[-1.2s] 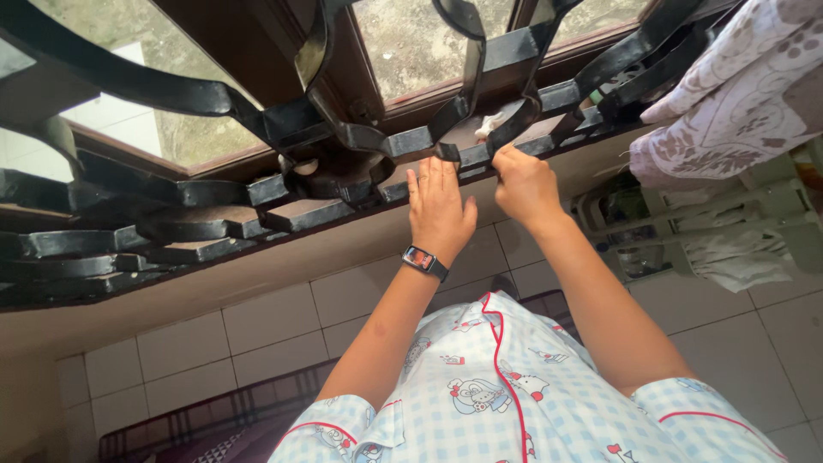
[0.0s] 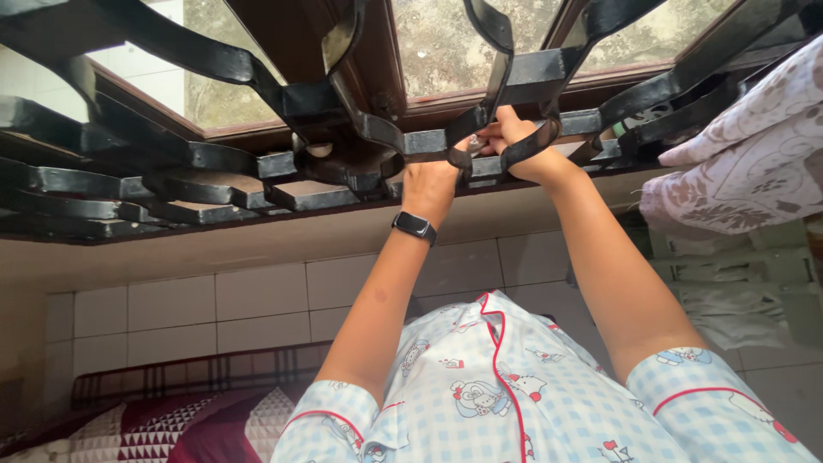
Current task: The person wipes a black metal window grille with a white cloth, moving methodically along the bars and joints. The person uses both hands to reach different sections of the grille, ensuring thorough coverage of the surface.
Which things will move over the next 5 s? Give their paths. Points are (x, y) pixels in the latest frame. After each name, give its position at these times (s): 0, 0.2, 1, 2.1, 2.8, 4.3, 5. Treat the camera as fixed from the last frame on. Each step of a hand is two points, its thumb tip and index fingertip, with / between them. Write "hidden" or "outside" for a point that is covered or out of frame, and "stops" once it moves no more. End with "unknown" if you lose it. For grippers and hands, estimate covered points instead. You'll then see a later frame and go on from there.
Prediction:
white cloth: (475, 143) hidden hidden hidden hidden hidden (490, 88)
left hand: (445, 164)/(465, 140) (458, 154)/(476, 130) (427, 145)/(426, 150) (446, 144)/(449, 135) (454, 134)/(427, 90) (455, 123)/(456, 108) (451, 131)/(453, 110)
right hand: (496, 139)/(487, 126) (491, 138)/(484, 128) (515, 150)/(508, 145) (522, 110)/(522, 93) (454, 104)/(441, 93) (478, 90)/(466, 76) (502, 108)/(488, 95)

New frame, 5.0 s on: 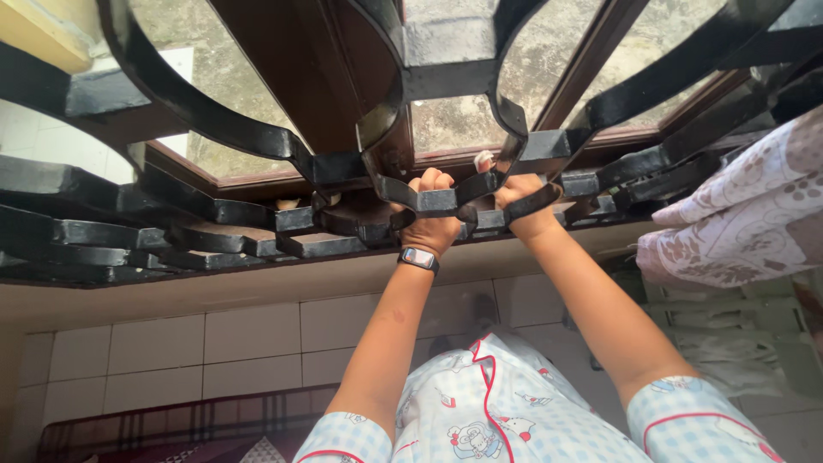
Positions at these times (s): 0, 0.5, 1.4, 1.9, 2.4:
white cloth: (485, 161) (420, 165) (488, 210) (527, 235) (566, 253)
left hand: (449, 199)/(450, 181) (447, 191)/(441, 177) (444, 187)/(445, 181) (484, 255)/(489, 247) (548, 254)/(546, 257)
right hand: (496, 179)/(483, 168) (448, 180)/(437, 174) (530, 175)/(533, 156) (549, 226)/(538, 209) (591, 244)/(586, 225)

